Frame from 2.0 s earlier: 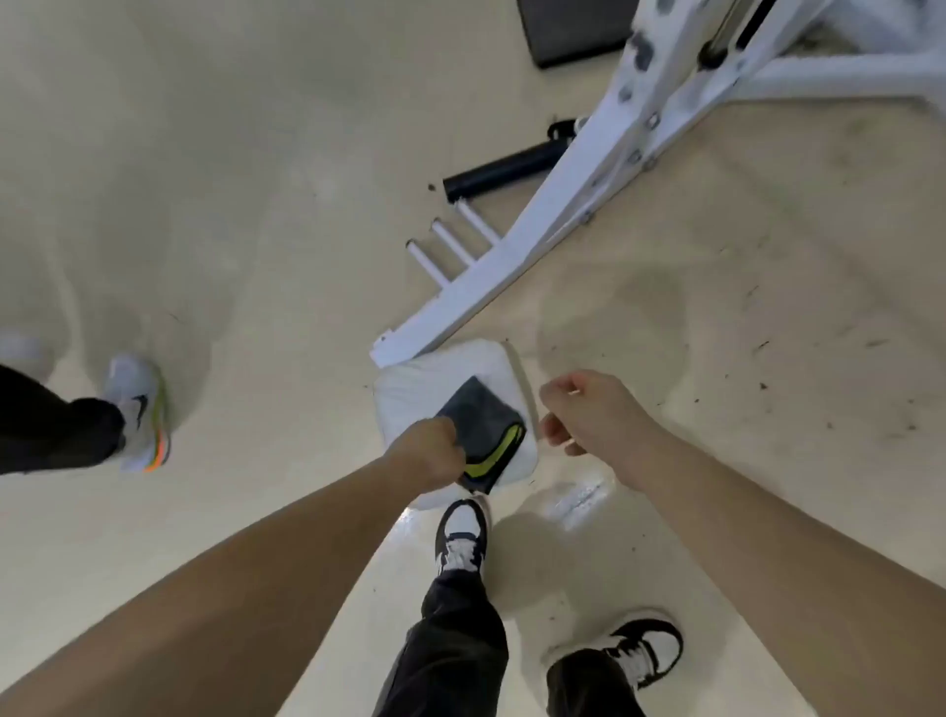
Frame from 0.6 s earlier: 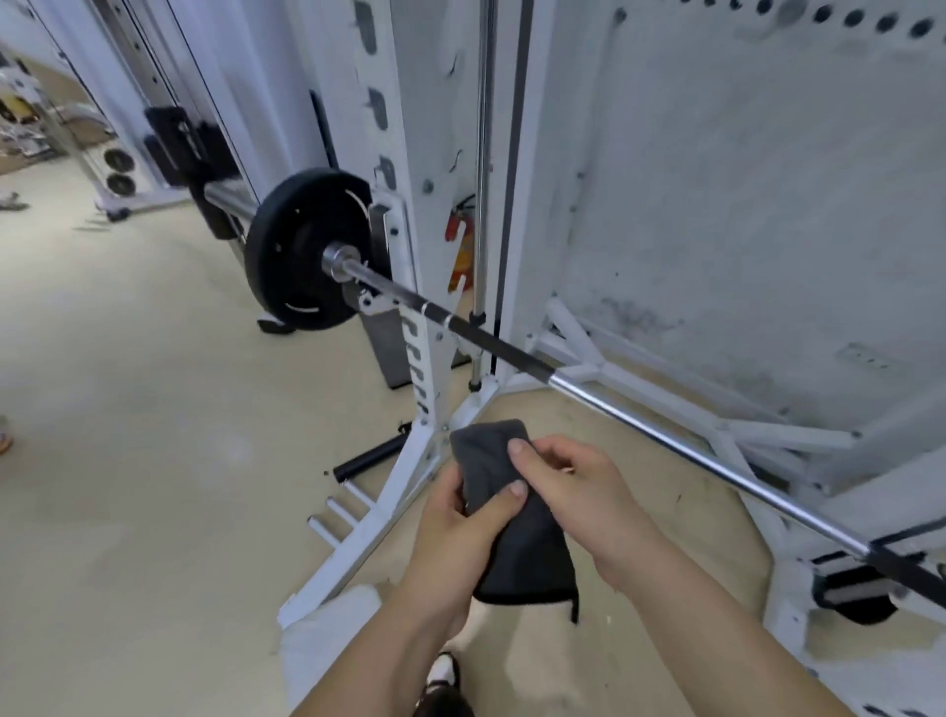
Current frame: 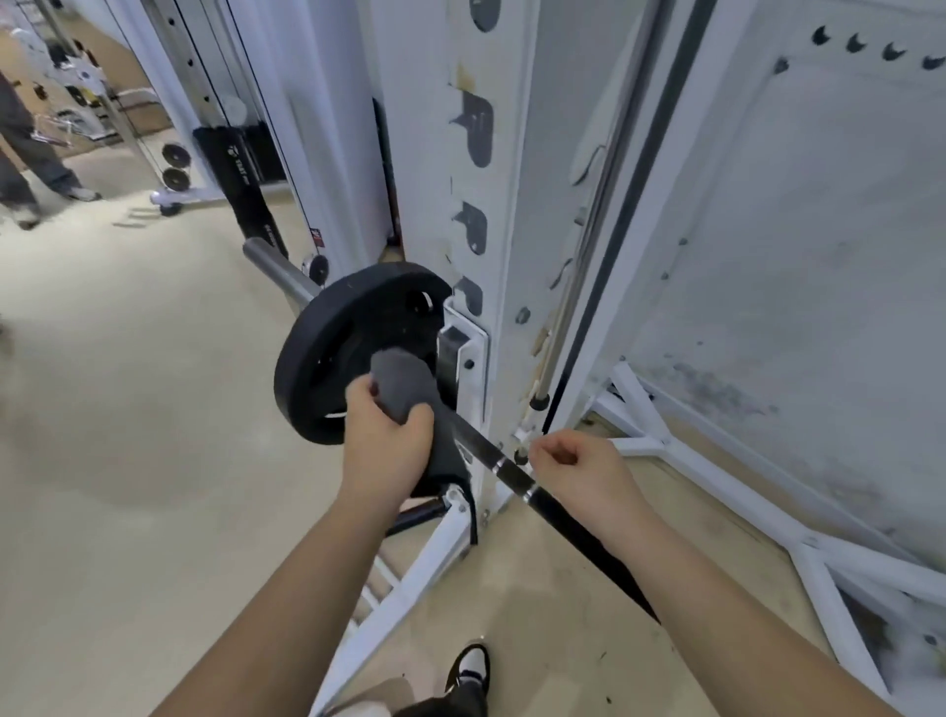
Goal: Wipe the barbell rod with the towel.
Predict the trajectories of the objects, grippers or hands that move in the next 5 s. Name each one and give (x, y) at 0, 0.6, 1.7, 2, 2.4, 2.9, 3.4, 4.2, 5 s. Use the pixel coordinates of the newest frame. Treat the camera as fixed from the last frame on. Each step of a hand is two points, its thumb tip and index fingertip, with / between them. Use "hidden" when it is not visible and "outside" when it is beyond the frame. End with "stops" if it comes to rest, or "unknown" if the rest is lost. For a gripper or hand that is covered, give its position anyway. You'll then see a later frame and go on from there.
dark gray towel with green lining: (418, 418) (439, 428) (430, 396) (436, 403) (412, 406) (462, 435) (493, 431) (559, 491) (613, 537)
left hand: (416, 402)/(383, 374) (436, 410)/(429, 380) (442, 418)/(438, 400) (427, 410)/(423, 383) (396, 390)/(381, 360) (475, 474)/(472, 418) (481, 458)/(489, 411) (547, 503)/(562, 469) (600, 567)/(613, 510)
right hand: (536, 448)/(528, 460) (478, 451)/(500, 466) (478, 448)/(490, 459) (495, 454)/(514, 462) (503, 466)/(515, 476) (501, 469)/(506, 474) (577, 498)/(565, 511) (647, 573)/(651, 572) (755, 595)/(743, 616)

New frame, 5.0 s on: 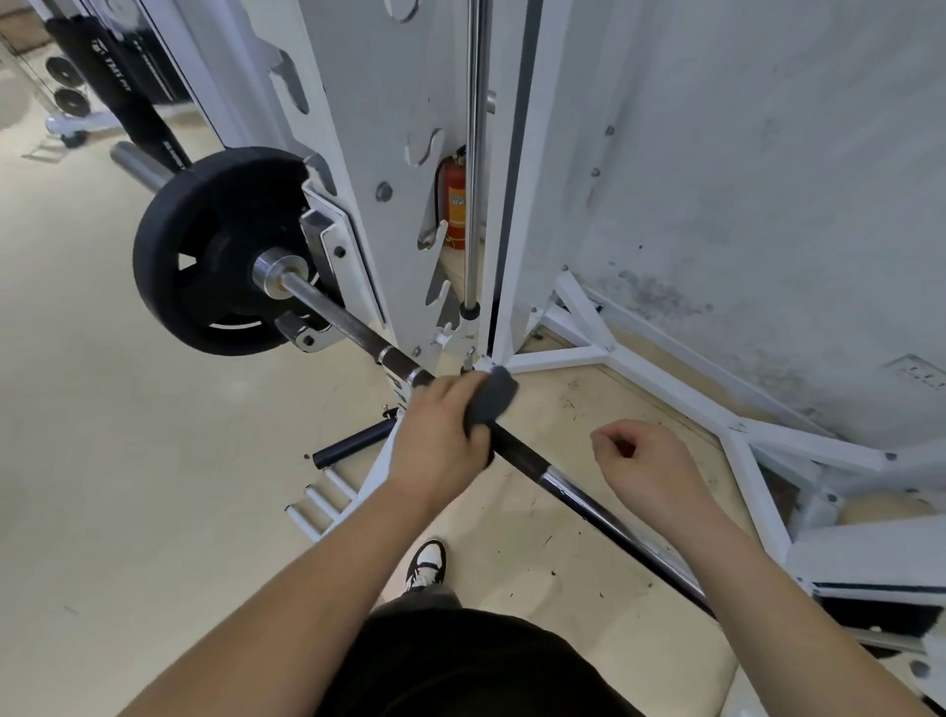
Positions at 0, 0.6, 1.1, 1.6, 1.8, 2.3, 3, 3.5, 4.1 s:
dark gray towel with green lining: (483, 405) (360, 370) (350, 355) (377, 385) (416, 419) (432, 451) (534, 447) (588, 486) (770, 641)
left hand: (470, 432)/(485, 382) (349, 361)/(336, 344) (341, 354)/(335, 342) (372, 383)/(377, 367) (406, 416)/(414, 397) (409, 430)/(408, 412) (541, 481)/(555, 447) (575, 517)/(581, 471) (732, 661)/(753, 607)
right hand: (605, 440)/(592, 458) (461, 385)/(471, 408) (444, 393)/(456, 390) (440, 393)/(444, 401) (438, 389)/(445, 403) (510, 420)/(499, 439) (613, 512)/(613, 507) (716, 593)/(712, 589) outside

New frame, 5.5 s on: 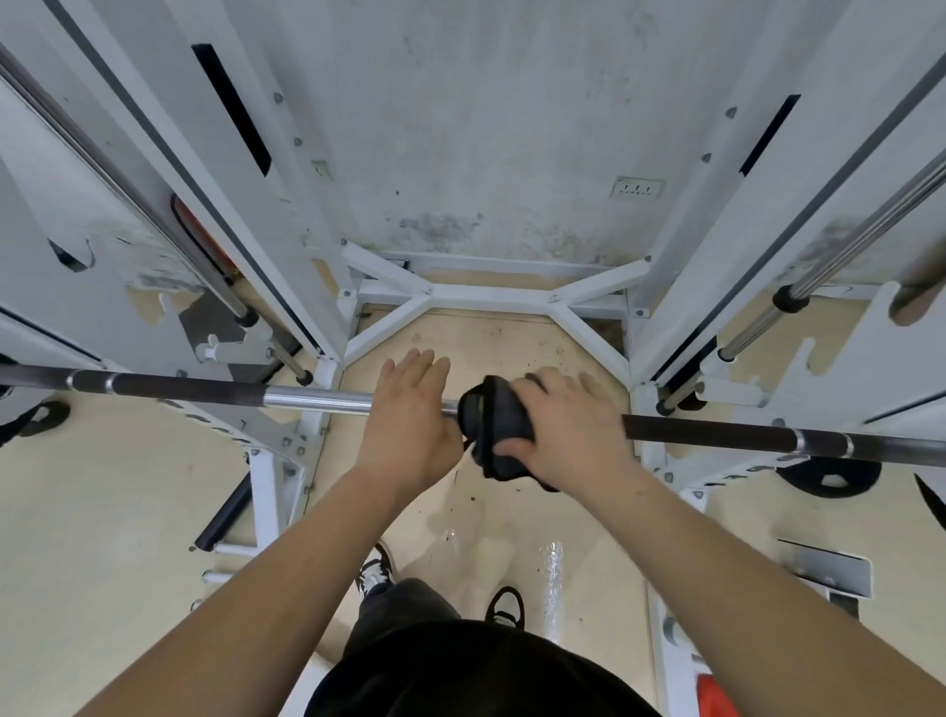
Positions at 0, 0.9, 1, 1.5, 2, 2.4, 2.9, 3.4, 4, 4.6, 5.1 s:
dark gray towel with green lining: (500, 427) (270, 407) (265, 405) (489, 430) (657, 438) (679, 440) (743, 446) (743, 445) (718, 426) (900, 455) (900, 455)
left hand: (441, 418)/(443, 376) (230, 439)/(240, 409) (233, 431)/(243, 400) (412, 435)/(438, 399) (649, 471)/(640, 401) (677, 443)/(666, 400) (727, 453)/(723, 416) (724, 437)/(705, 415) (743, 426)/(720, 428) (877, 461)/(892, 431) (881, 451)/(883, 435)
right hand: (504, 447)/(526, 393) (245, 416)/(282, 381) (249, 418)/(287, 382) (473, 449)/(505, 410) (725, 461)/(721, 387) (770, 440)/(766, 429) (831, 442)/(812, 423) (858, 452)/(855, 440) (849, 455)/(848, 437) outside outside

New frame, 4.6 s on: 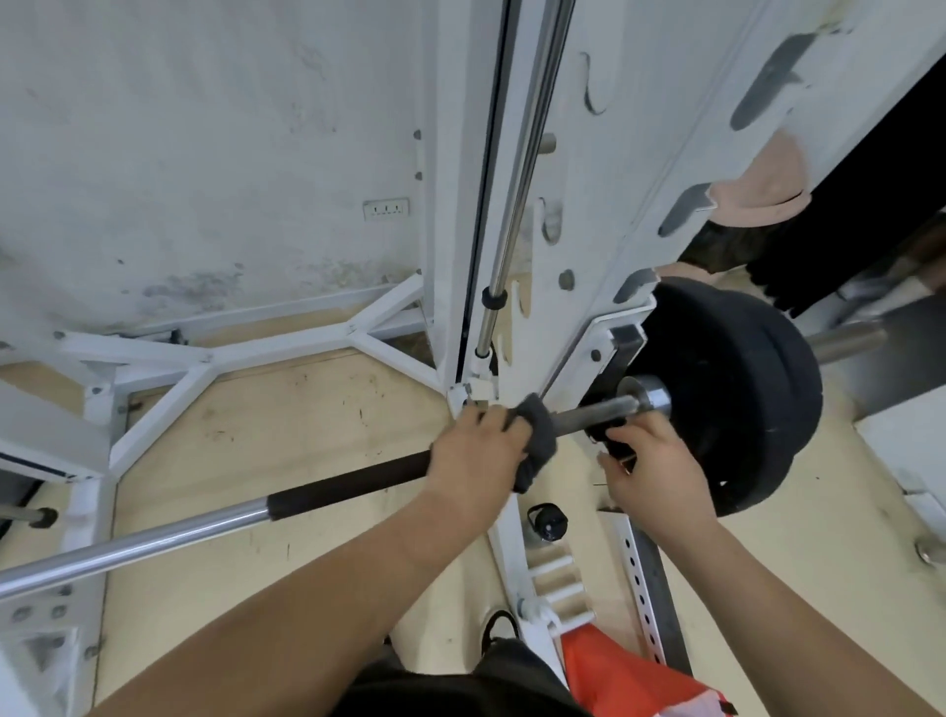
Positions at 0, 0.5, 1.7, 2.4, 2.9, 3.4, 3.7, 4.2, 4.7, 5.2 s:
dark gray towel with green lining: (529, 438) (529, 438) (603, 416) (637, 438) (557, 413) (535, 415) (537, 417) (649, 415) (624, 424) (612, 422)
left hand: (515, 450)/(521, 419) (512, 441)/(515, 425) (579, 430)/(592, 413) (608, 455)/(610, 420) (553, 414)/(539, 396) (517, 425)/(507, 411) (524, 421)/(510, 414) (635, 434)/(648, 395) (597, 429)/(599, 403) (580, 433)/(589, 414)
right hand: (607, 460)/(612, 440) (606, 449)/(603, 440) (724, 353)/(736, 319) (716, 348)/(731, 310) (597, 446)/(591, 439) (605, 446)/(598, 446) (667, 402)/(660, 397) (723, 375)/(756, 321) (721, 366)/(754, 322) (720, 360)/(752, 315)

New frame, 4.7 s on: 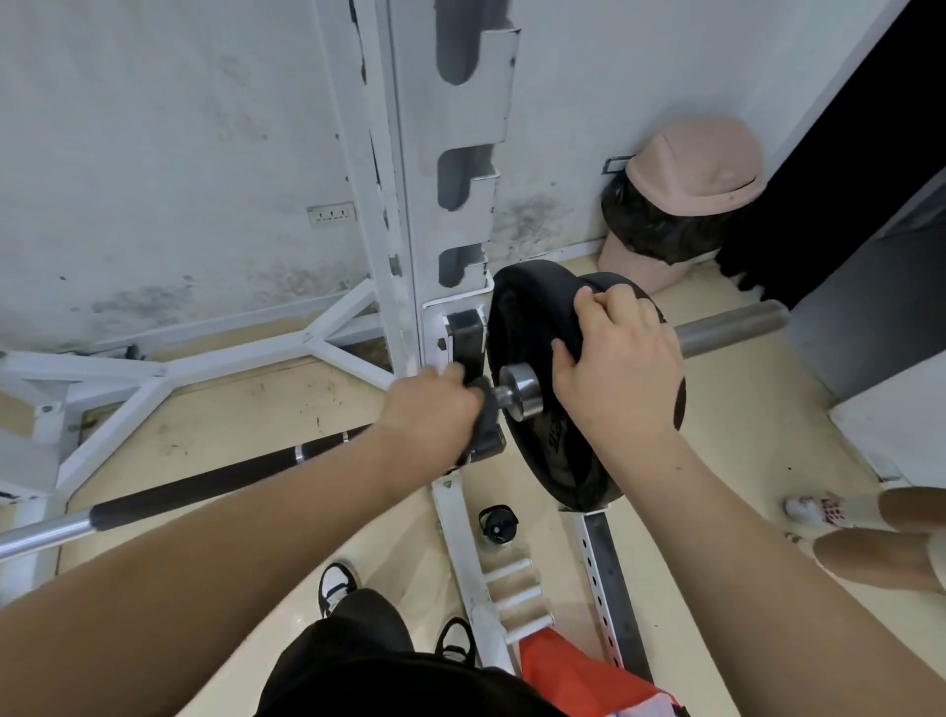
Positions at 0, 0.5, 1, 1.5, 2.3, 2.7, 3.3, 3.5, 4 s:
dark gray towel with green lining: (482, 415) (468, 414) (486, 419) (476, 412) (381, 435) (369, 426) (373, 430) (360, 455) (403, 408)
left hand: (450, 423)/(458, 395) (432, 427)/(446, 407) (458, 409)/(468, 390) (455, 420)/(471, 396) (384, 410)/(408, 408) (388, 393)/(391, 401) (375, 398)/(385, 404) (351, 416)/(354, 416) (409, 461)/(423, 444)
right hand: (567, 349)/(597, 300) (567, 343)/(594, 294) (564, 339)/(589, 289) (560, 340)/(586, 289) (476, 450)/(479, 449) (473, 448)/(470, 439) (474, 449)/(471, 441) stops

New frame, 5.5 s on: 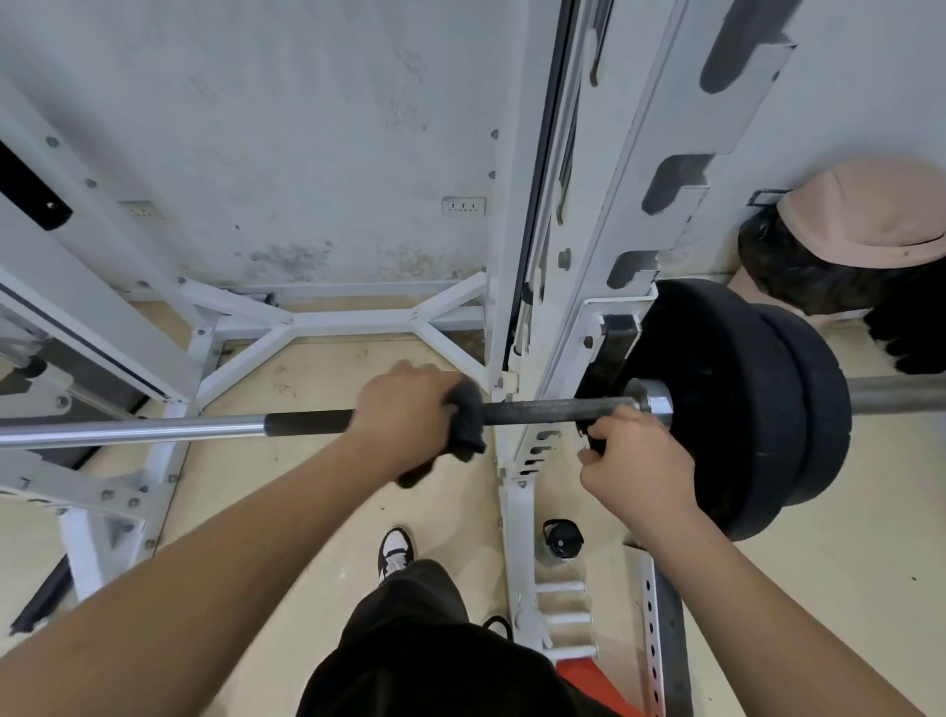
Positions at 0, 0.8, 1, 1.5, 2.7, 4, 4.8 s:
dark gray towel with green lining: (455, 423) (350, 412) (377, 416) (414, 414) (421, 404) (456, 424) (385, 409)
left hand: (443, 395)/(453, 390) (448, 419)/(442, 397) (384, 409)/(391, 391) (401, 391)/(408, 383) (400, 414)/(414, 391) (471, 387)/(478, 383) (357, 441)/(367, 415)
right hand: (588, 441)/(593, 436) (499, 407)/(509, 401) (500, 406)/(509, 403) (502, 406)/(511, 404) (461, 428)/(470, 418) (598, 481)/(581, 447) (459, 434)/(471, 464)

